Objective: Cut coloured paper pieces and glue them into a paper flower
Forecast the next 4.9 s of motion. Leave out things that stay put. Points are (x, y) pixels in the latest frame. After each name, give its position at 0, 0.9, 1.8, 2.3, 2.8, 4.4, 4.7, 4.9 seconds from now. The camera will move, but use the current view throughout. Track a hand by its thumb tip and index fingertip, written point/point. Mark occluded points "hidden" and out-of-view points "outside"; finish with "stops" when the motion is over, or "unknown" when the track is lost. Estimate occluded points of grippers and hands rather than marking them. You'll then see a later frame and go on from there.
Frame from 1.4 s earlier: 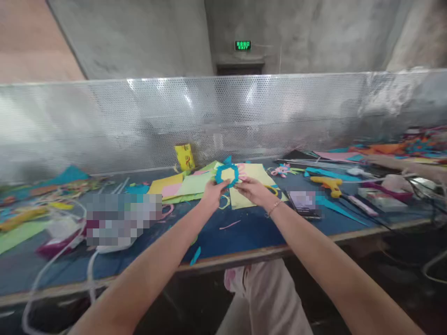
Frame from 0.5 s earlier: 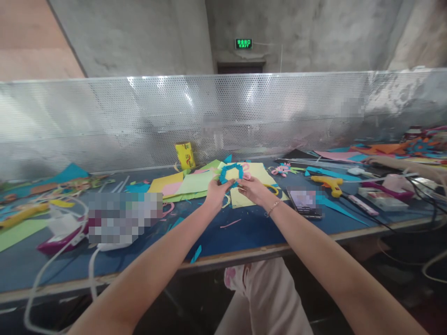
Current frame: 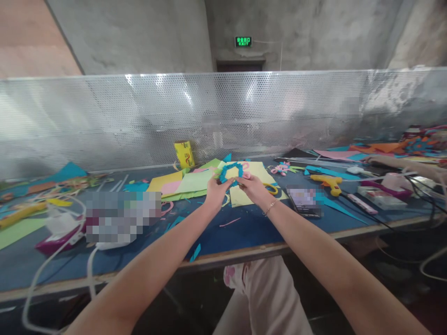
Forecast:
blue paper flower with yellow centre: (232, 173) (231, 175) (237, 189) (238, 193) (235, 195) (237, 199) stops
left hand: (235, 179)/(231, 173) (230, 176)/(227, 176) (236, 181)/(233, 178) (236, 182)/(232, 180) (231, 181)/(235, 178) (209, 192)/(202, 187) (204, 191)/(201, 187) (197, 186)/(197, 184)
right hand: (236, 180)/(239, 180) (236, 181)/(242, 181) (236, 185)/(238, 181) (236, 186)/(237, 185) (234, 190)/(234, 186) (236, 191)/(236, 190) (243, 175)/(240, 185) (245, 178)/(243, 186)

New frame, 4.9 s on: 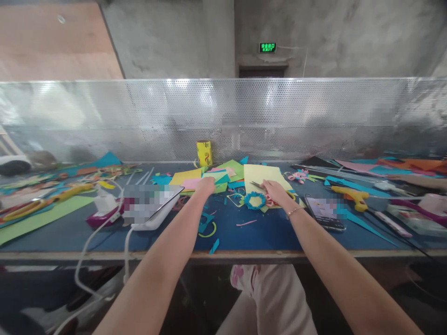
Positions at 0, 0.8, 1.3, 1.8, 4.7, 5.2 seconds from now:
pale green paper sheet: (214, 175) (215, 175) (209, 157) (196, 176) stops
large pale yellow paper sheet: (266, 178) (266, 178) (266, 178) (266, 178) (230, 174) (232, 173)
thin dark pen: (258, 185) (263, 181) (276, 169) (274, 171) hidden hidden
left hand: (215, 184)/(215, 182) (220, 188)/(217, 186) (203, 175)/(205, 173) (218, 185)/(219, 176) (221, 180)/(221, 175) (215, 170)/(214, 171)
right hand: (263, 181)/(259, 189) (257, 186)/(261, 190) (271, 182)/(272, 178) (267, 182)/(270, 176) (271, 174)/(276, 178) (266, 177)/(269, 181)

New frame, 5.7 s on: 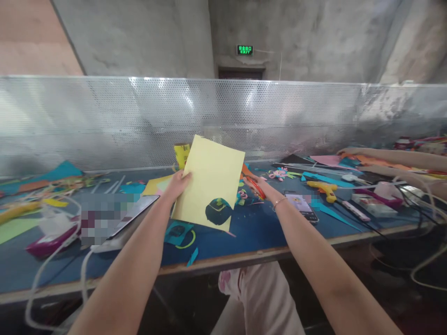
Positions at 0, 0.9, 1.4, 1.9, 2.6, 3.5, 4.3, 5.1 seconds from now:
large pale yellow paper sheet: (210, 182) (202, 177) (205, 182) (205, 189) (201, 194) stops
left hand: (193, 175)/(193, 177) (182, 171)/(181, 174) (188, 173)/(187, 174) (190, 174)/(188, 176) (184, 182)/(188, 180) (186, 172)/(182, 173) stops
right hand: (247, 177)/(243, 180) (245, 181)/(243, 177) (248, 178)/(245, 175) (250, 184)/(245, 178) (243, 193)/(242, 188) (246, 187)/(242, 186) (247, 189)/(239, 185) unknown

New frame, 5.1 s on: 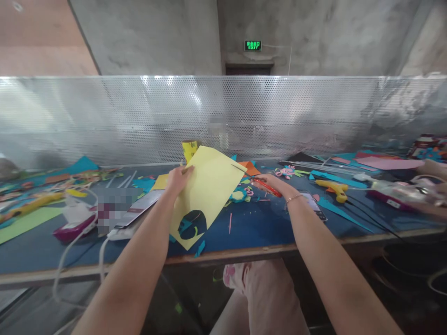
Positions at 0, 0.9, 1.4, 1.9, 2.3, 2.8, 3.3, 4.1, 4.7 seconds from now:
large pale yellow paper sheet: (206, 192) (208, 195) (208, 195) (203, 179) (186, 168) (190, 172) (190, 169) (192, 168) (194, 168)
left hand: (193, 168)/(190, 171) (196, 169)/(194, 172) (196, 169)/(193, 171) (200, 154)/(194, 155) (200, 141)/(193, 141) (205, 146)/(200, 148) (209, 144)/(204, 145) (212, 144)/(205, 145) (213, 144)/(208, 144)

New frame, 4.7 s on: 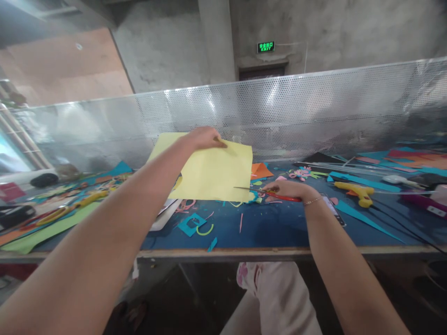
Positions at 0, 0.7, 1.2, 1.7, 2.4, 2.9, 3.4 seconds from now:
large pale yellow paper sheet: (207, 169) (201, 168) (203, 169) (209, 174) (213, 176) (234, 187) (211, 184)
left hand: (225, 147)/(220, 147) (219, 146)/(214, 145) (218, 145)/(212, 145) (220, 148)/(214, 151) (204, 160)/(200, 158) (251, 198)/(247, 191) (229, 185)/(222, 181)
right hand: (267, 202)/(259, 196) (269, 192)/(262, 185) (272, 185)/(278, 184) (250, 181)/(257, 185) (257, 182)/(262, 184) (258, 183)/(258, 179) (258, 183)/(258, 180)

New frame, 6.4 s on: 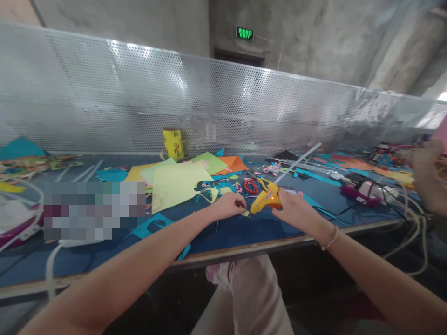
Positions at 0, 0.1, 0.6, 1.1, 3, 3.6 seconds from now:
small pale yellow paper piece: (245, 213) (245, 214) (246, 213) (245, 213) (240, 191) (226, 175)
yellow hot glue gun: (267, 197) (267, 197) (268, 196) (268, 197) (314, 180) (322, 185)
left hand: (244, 211)/(246, 212) (244, 211)/(246, 212) (244, 211)/(246, 213) (245, 211)/(245, 213) (244, 195)/(239, 194) (229, 179)/(225, 178)
right hand: (274, 206)/(278, 199) (275, 206)/(279, 199) (278, 205)/(280, 200) (277, 205)/(280, 200) (312, 178)/(316, 184) (232, 182)/(231, 183)

